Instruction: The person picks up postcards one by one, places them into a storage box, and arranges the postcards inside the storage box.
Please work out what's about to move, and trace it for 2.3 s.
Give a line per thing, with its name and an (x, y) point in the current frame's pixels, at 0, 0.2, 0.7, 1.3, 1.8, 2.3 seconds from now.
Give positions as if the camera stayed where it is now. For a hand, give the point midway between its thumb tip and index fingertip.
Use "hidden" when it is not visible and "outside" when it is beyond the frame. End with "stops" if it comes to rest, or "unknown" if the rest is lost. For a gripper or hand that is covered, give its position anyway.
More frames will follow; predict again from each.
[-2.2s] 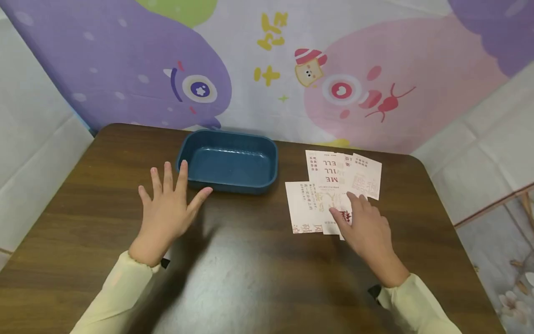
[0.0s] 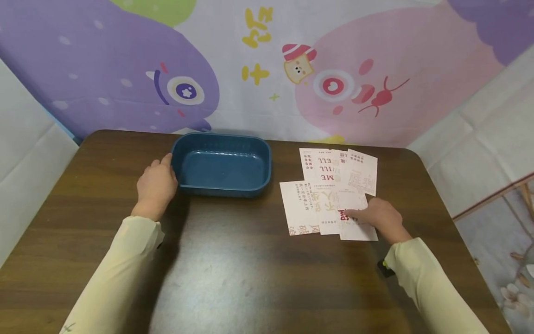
postcard with large red characters: (356, 216) (356, 217) (359, 214) (352, 201) (348, 187) (330, 176)
right hand: (348, 214) (349, 214) (360, 200) (361, 187) (350, 168) (328, 157)

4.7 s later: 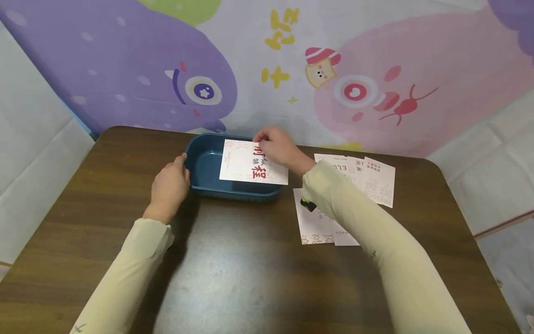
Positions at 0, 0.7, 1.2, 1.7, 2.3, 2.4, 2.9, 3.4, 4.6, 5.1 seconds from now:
postcard with large red characters: (254, 162) (244, 167) (241, 173) (239, 179) stops
right hand: (255, 143) (247, 148) (243, 155) (240, 163) (239, 168) (240, 169) (239, 171) (248, 162) (319, 169) (346, 191)

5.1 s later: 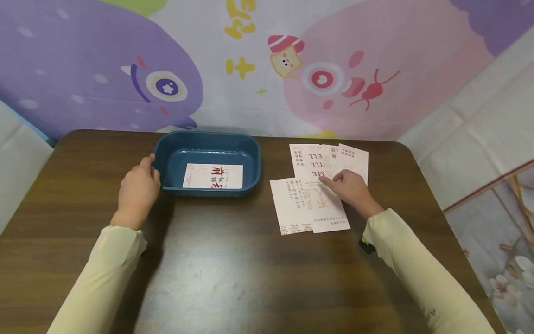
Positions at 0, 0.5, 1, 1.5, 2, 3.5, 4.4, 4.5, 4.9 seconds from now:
postcard with large gold characters: (325, 206) (328, 206) (327, 205) (328, 205) (330, 201) (306, 175) (295, 166) (292, 165) (283, 161)
right hand: (322, 180) (331, 197) (327, 200) (332, 197) (334, 183) (299, 153) (285, 144) (283, 143) (274, 141)

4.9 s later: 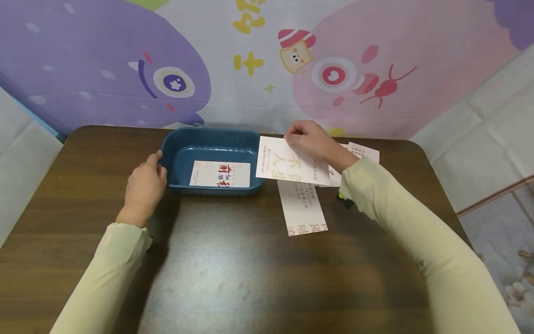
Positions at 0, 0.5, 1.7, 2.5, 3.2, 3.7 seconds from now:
postcard with large gold characters: (293, 161) (285, 157) (262, 154) (247, 153) (235, 156) (226, 158)
right hand: (282, 139) (273, 137) (251, 133) (237, 133) (225, 135) (218, 137)

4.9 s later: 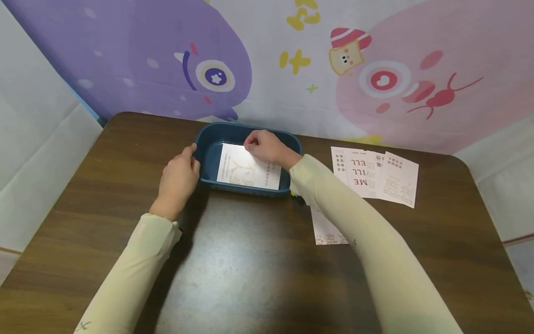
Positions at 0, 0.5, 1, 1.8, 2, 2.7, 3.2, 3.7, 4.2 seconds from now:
right hand: (245, 147) (244, 154) (247, 158) (248, 162) (248, 162) (251, 157) (260, 156) (274, 153) (288, 153)

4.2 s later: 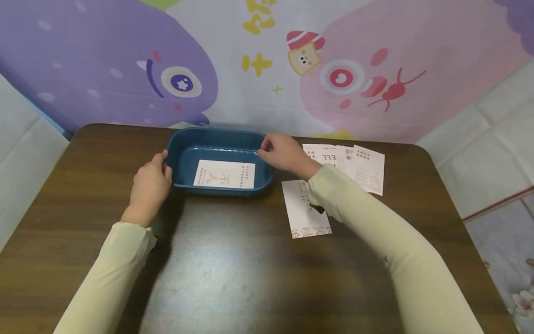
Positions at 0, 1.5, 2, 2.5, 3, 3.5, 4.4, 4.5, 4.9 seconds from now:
postcard with small text and patterned edge: (305, 209) (305, 209) (305, 209) (308, 208) (308, 208) (310, 207) (315, 207) (315, 207) (325, 201)
right hand: (259, 153) (308, 179) (312, 189) (311, 193) (309, 194) (310, 194) (314, 182) (313, 181) (314, 176)

